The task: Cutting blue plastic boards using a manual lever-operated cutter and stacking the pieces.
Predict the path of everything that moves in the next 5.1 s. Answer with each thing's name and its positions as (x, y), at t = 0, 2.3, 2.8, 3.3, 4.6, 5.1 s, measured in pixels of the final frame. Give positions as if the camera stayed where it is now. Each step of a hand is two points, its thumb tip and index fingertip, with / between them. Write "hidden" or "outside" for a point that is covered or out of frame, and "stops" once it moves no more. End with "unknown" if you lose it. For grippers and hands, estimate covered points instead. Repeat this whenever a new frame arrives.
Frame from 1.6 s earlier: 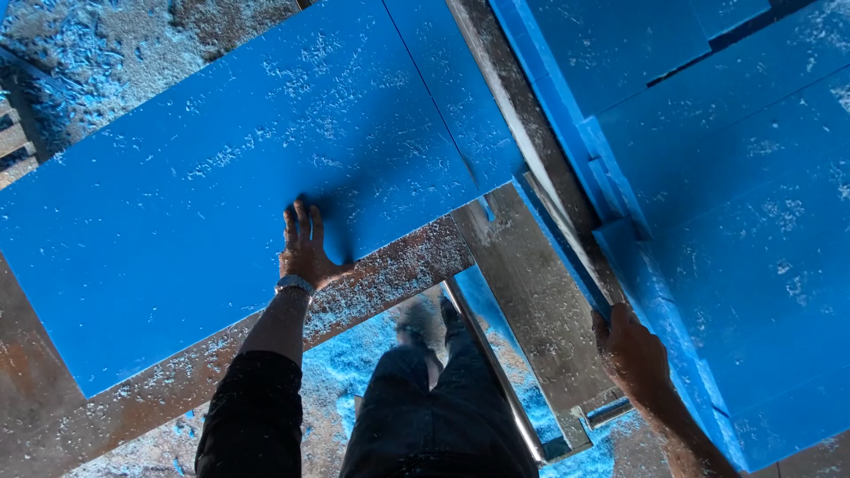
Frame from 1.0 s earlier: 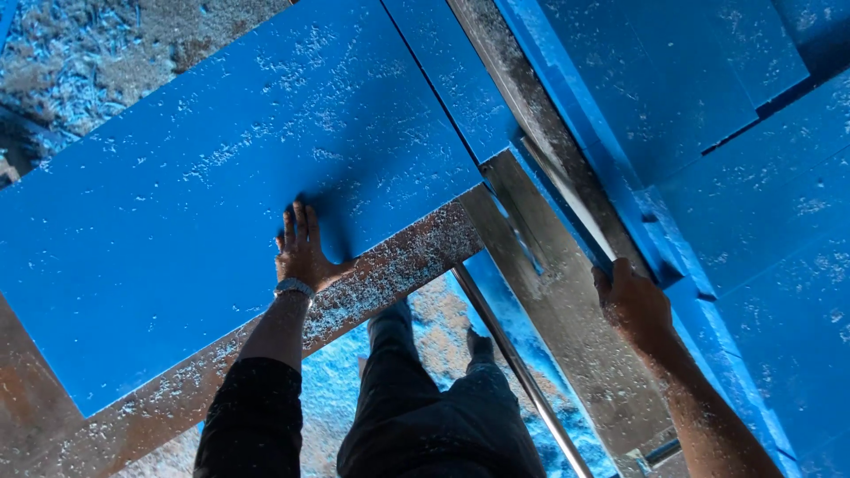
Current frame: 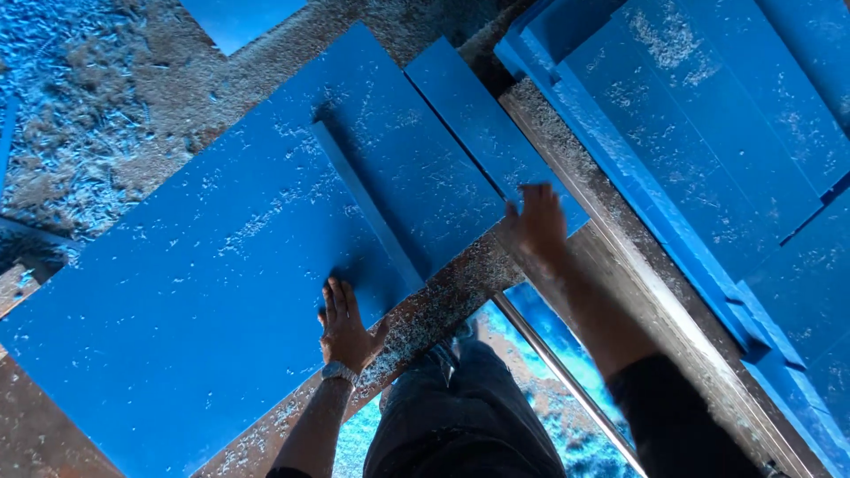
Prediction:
large blue plastic board: (259, 259) (272, 216) (276, 225) (280, 234) (315, 244) (299, 241)
cut blue plastic strip: (494, 133) (739, 47) (749, 25) (734, 38) hidden hidden
rusty metal sliding saw table: (53, 432) (53, 432) (53, 432) (53, 432) (36, 417) (375, 388)
left hand: (388, 317)/(345, 281) (364, 319)/(325, 275) unknown
right hand: (507, 204)/(521, 190) (744, 68)/outside (769, 49)/outside (766, 25)/(786, 11) (411, 309)/(413, 335) (396, 325)/(404, 327)

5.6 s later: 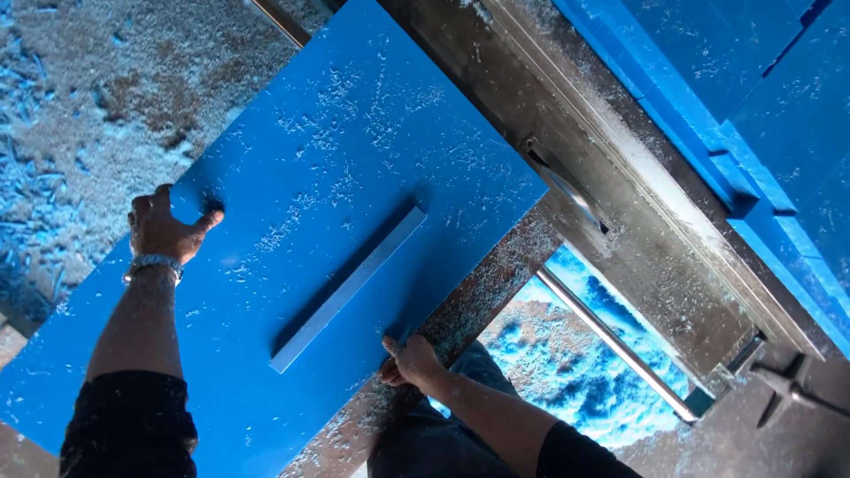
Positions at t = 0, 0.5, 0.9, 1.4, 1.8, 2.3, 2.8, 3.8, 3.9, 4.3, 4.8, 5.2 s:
large blue plastic board: (286, 266) (324, 293) (332, 289) (348, 288) (346, 284) (323, 276) (318, 270) (268, 285) (268, 285) (331, 259) (372, 290) (371, 273)
rusty metal sliding saw table: (365, 418) (380, 459) outside outside outside outside stops
left hand: (221, 217)/(183, 200) (263, 239)/(206, 218) (296, 262)/(259, 251) (354, 378)/(316, 390) (363, 367)/(325, 385) (377, 361)/(334, 379) (391, 375)/(351, 382) (241, 404)/(223, 386) (225, 420)/(246, 374) (228, 397)/(199, 415) (207, 398)/(192, 413) (203, 407)/(201, 414)
right hand: (386, 344)/(393, 353) (438, 339)/(446, 368) (491, 284)/(500, 302) (487, 270)/(508, 293) (489, 272)/(500, 293) (483, 161)/(501, 174) (504, 124)/(509, 84) (218, 407)/(213, 413) (208, 457)/(178, 441) (463, 235)/(470, 226) (554, 247)/(565, 263) (552, 223)/(567, 237)

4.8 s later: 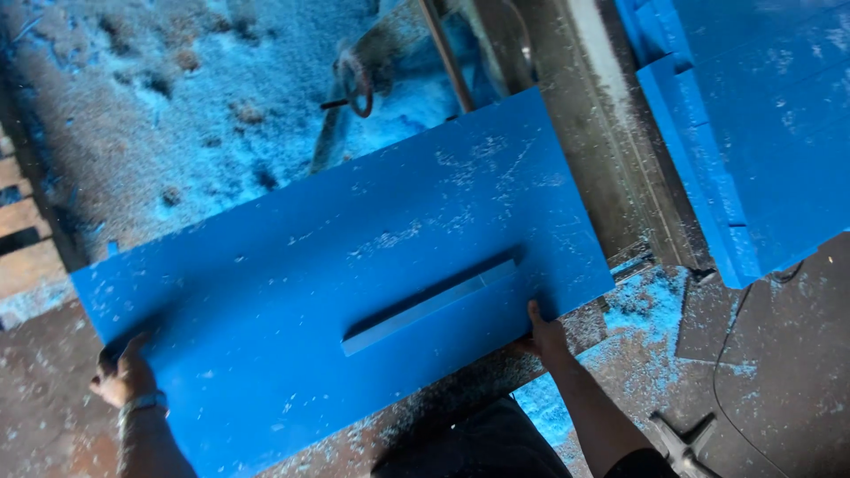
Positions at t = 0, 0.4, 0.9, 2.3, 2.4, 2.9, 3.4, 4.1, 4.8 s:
large blue plastic board: (359, 285) (365, 270) (391, 252) (401, 217) (398, 224) (368, 241) (396, 246) stops
blue push stick: (429, 308) (429, 308) (429, 308) (470, 226) (506, 245) (629, 297) (652, 317) (643, 312) (640, 307)
rusty metal sliding saw table: (66, 418) (66, 418) (66, 418) (66, 418) (66, 418) (66, 418) (66, 418) (66, 418) (191, 462)
left hand: (141, 333)/(117, 343) (133, 341)/(127, 348) (162, 326)/(156, 325) (411, 316)/(391, 282) (418, 324)/(396, 287) (451, 317)/(427, 271) stops
right hand: (533, 302)/(534, 317) (542, 282)/(546, 295) (557, 268)/(569, 287) (469, 223)/(466, 244) (507, 234)/(501, 249) (657, 367)/(649, 363) (703, 394)/(712, 396) (695, 388)/(707, 395) (692, 383)/(706, 393)

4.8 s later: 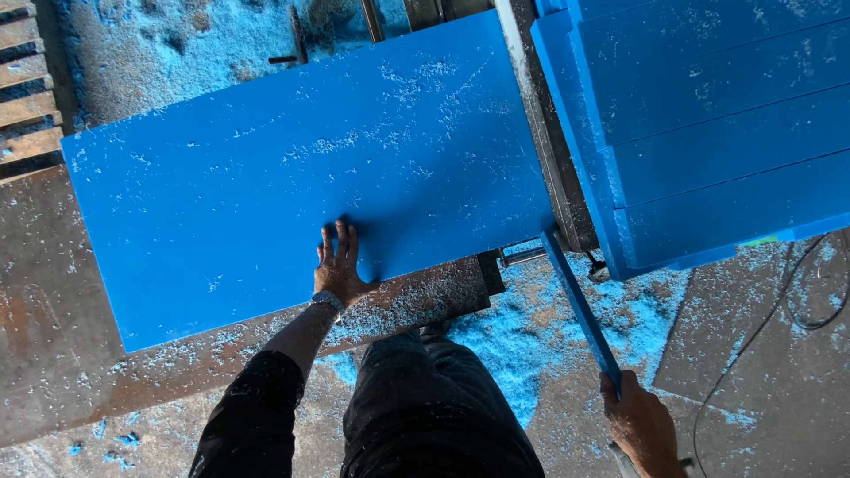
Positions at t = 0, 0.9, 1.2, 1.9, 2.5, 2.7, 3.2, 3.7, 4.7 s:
large blue plastic board: (312, 179) (308, 177) (304, 174) (312, 168) (306, 170) (305, 169) (305, 161) (296, 157) (269, 150)
blue push stick: (582, 309) (581, 309) (582, 301) (585, 299) (588, 296) (585, 290) (589, 283) (585, 291) (585, 236)
cut blue plastic strip: hidden hidden hidden hidden hidden hidden hidden (507, 100) (503, 56)
rusty metal sliding saw table: (66, 325) (64, 327) (66, 324) (106, 364) (95, 360) (94, 368) (91, 370) (95, 360) (52, 327)
left hand: (380, 283)/(351, 228) (379, 280)/(350, 223) (378, 279)/(350, 221) (381, 276)/(349, 216) (380, 272)/(349, 211) (382, 273)/(348, 209) (381, 271)/(346, 205) (379, 269)/(343, 204) (371, 253)/(338, 193)
right hand: (603, 386)/(618, 401) (603, 383)/(618, 399) (602, 378)/(618, 394) (607, 373)/(622, 385) (606, 366)/(622, 380) (605, 358)/(624, 376) (610, 348)/(626, 364) (592, 355)/(613, 363) (587, 300)/(607, 311)

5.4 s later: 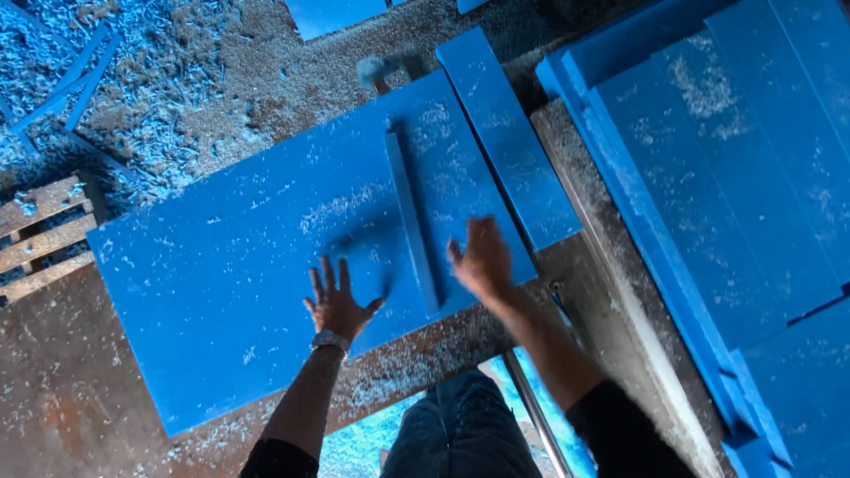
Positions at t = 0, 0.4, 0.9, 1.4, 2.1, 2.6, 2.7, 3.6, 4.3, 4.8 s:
large blue plastic board: (312, 246) (307, 251) (300, 253) (312, 228) (302, 241) (305, 250) (300, 249) (333, 252) (303, 257) (299, 300)
cut blue plastic strip: (509, 138) (501, 144) (483, 86) (655, 89) (728, 55) (698, 41) (692, 44) hidden hidden hidden
rusty metal sliding saw table: (93, 398) (93, 398) (93, 398) (93, 398) (93, 398) (93, 398) (93, 398) (39, 451) (6, 345) (19, 360)
left hand: (383, 301)/(343, 263) (375, 298)/(322, 251) (373, 304)/(317, 255) (359, 291)/(307, 254) (363, 294)/(316, 260) (365, 296)/(318, 261) (366, 295)/(318, 261) (323, 227)/(301, 196) (300, 211)/(268, 154) (298, 246)/(266, 192)
right hand: (449, 243)/(466, 222) (472, 155)/(494, 94) (460, 108)/(496, 31) (617, 108)/(688, 39) (596, 121)/(641, 80) (572, 132)/(604, 68) (572, 130)/(604, 67) (393, 333)/(409, 343) (371, 362)/(375, 371) (373, 400)/(374, 416)

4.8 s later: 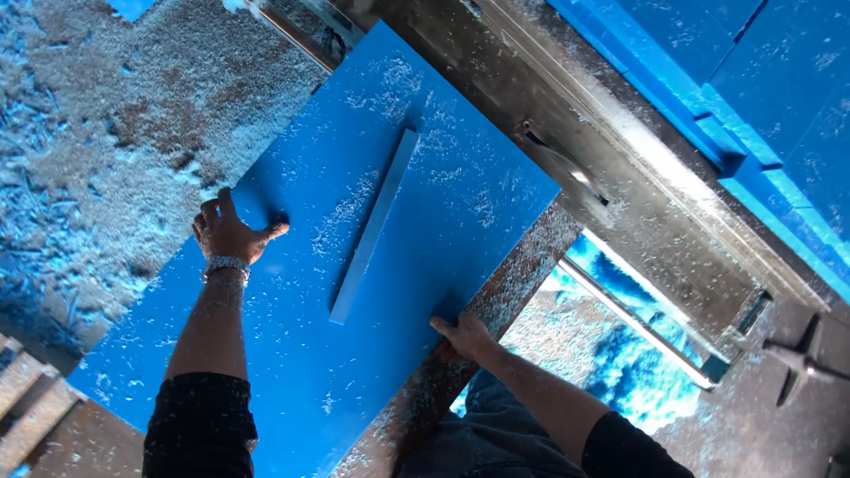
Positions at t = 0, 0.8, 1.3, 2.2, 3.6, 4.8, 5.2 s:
large blue plastic board: (319, 272) (366, 311) (366, 282) (380, 276) (372, 258) (383, 247) (395, 254)
rusty metal sliding saw table: (93, 451) outside outside outside stops
left hand: (287, 223)/(223, 189) (322, 264)/(263, 237) (380, 267)/(351, 248) (348, 216)/(292, 211) (503, 247)/(473, 222) (262, 381)/(241, 395) (261, 377)/(242, 394)
right hand: (435, 321)/(443, 335) (505, 320)/(510, 351) (509, 296)/(510, 323) (523, 283)/(507, 317) (457, 95)/(460, 61) (461, 308)/(480, 332) (477, 312)/(502, 318)

